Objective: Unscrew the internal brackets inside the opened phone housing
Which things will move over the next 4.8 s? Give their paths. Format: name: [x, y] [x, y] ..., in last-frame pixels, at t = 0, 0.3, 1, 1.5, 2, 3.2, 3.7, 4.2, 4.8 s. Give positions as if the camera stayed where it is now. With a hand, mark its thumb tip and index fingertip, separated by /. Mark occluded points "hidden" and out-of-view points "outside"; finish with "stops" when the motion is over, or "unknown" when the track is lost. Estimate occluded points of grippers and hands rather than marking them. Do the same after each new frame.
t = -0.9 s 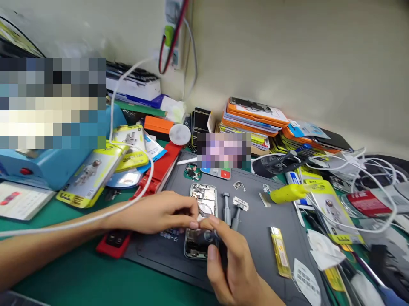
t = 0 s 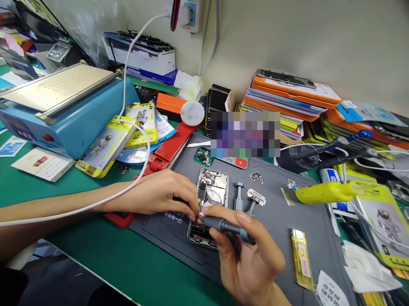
gray precision screwdriver: [224, 226] [237, 229] [213, 209] [204, 210] [210, 210] [218, 209] [217, 209] [216, 211] [228, 209]
left hand: [199, 216]/[199, 225] [204, 203]/[199, 210] [203, 172]/[197, 178] [203, 167]/[193, 181] [199, 199]/[198, 203] [203, 193]/[187, 202] [204, 193]/[190, 201] [199, 200]/[197, 202] [196, 206]/[202, 213]
right hand: [218, 230]/[241, 214] [224, 228]/[257, 210] [209, 214]/[218, 188] [205, 216]/[204, 194] [213, 223]/[219, 192] [218, 215]/[227, 189] [213, 217]/[222, 191] [219, 225]/[225, 193] [225, 214]/[245, 190]

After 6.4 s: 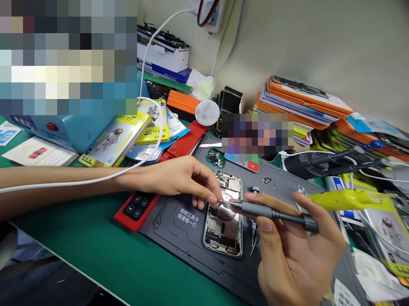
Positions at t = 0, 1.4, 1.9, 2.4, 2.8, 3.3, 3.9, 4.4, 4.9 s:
gray precision screwdriver: [270, 212] [273, 214] [274, 223] [272, 217] [268, 211] [267, 208] [266, 209] [265, 207] [263, 203]
right hand: [258, 215]/[297, 194] [260, 217]/[299, 197] [255, 219]/[279, 202] [257, 217]/[303, 199] [264, 214]/[297, 196] [266, 210]/[293, 190] [263, 208]/[286, 188] [261, 205]/[279, 188] [263, 202]/[278, 185]

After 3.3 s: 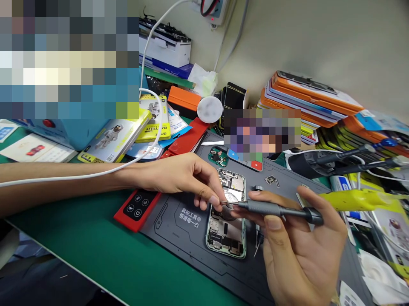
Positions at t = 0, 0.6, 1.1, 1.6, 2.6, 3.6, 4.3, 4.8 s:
gray precision screwdriver: [273, 210] [273, 210] [271, 208] [269, 204] [272, 209] [271, 207] [269, 206] [285, 209]
right hand: [272, 212]/[303, 191] [269, 209]/[295, 188] [267, 207]/[286, 189] [269, 204]/[285, 185] [273, 207]/[291, 189] [275, 205]/[288, 186] [275, 202]/[284, 182] [292, 208]/[320, 187]

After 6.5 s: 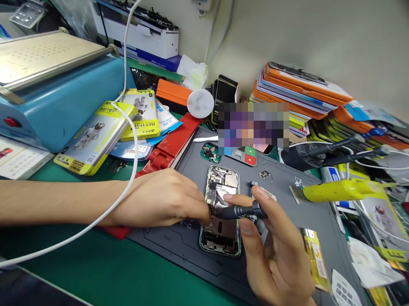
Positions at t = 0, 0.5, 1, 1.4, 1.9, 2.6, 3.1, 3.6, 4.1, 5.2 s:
gray precision screwdriver: [238, 212] [237, 213] [237, 216] [234, 217] [235, 216] [257, 204] [257, 202] [258, 203] [259, 203] [258, 200]
left hand: [195, 204]/[208, 229] [204, 221]/[202, 239] [206, 215]/[204, 227] [202, 217]/[209, 228] [203, 210]/[214, 225] [212, 216]/[208, 221] [212, 218]/[210, 223] [213, 218]/[214, 222] [215, 217]/[216, 222] [214, 210]/[219, 214]
right hand: [240, 224]/[260, 195] [240, 225]/[262, 197] [248, 225]/[262, 196] [245, 230]/[251, 202] [234, 224]/[251, 199] [263, 208]/[284, 175] [261, 205]/[278, 175] [263, 205]/[281, 176] [262, 205]/[279, 176] [263, 201]/[276, 172]

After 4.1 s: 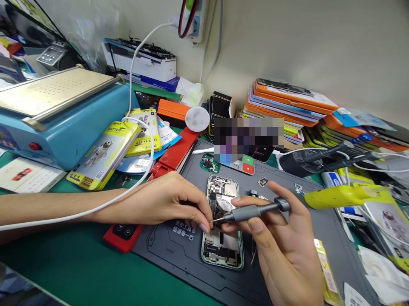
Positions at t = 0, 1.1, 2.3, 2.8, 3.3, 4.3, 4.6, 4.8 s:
left hand: [213, 227]/[214, 232] [212, 221]/[217, 224] [211, 216]/[215, 223] [213, 215]/[219, 218] [214, 217]/[218, 217] [212, 216]/[219, 219] [213, 217]/[218, 220] [212, 219]/[219, 224]
right hand: [257, 213]/[268, 185] [258, 209]/[269, 180] [264, 212]/[277, 192] [264, 211]/[276, 191] [261, 210]/[277, 194] [258, 209]/[272, 193] [258, 209]/[270, 191] [258, 210]/[268, 190]

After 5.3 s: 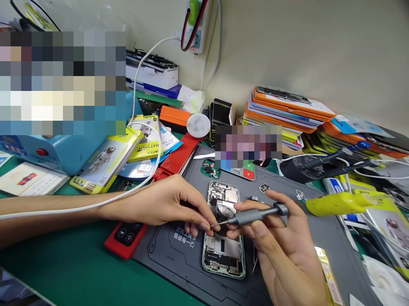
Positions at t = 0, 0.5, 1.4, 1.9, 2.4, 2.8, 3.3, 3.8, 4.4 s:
gray precision screwdriver: [254, 216] [258, 236] [235, 232] [252, 228] [260, 215] [258, 218] [261, 221] [261, 219] [257, 217]
left hand: [212, 225]/[220, 230] [205, 201]/[216, 209] [206, 203]/[214, 210] [202, 205]/[216, 215] [213, 226]/[222, 223] [213, 222]/[217, 227] [213, 219]/[218, 223] [213, 221]/[220, 225] [213, 226]/[222, 232]
right hand: [258, 216]/[268, 193] [247, 241]/[281, 211] [231, 240]/[237, 215] [244, 235]/[270, 203] [260, 216]/[281, 190] [256, 223]/[278, 207] [257, 223]/[285, 214] [260, 222]/[285, 207] [258, 219]/[275, 200]

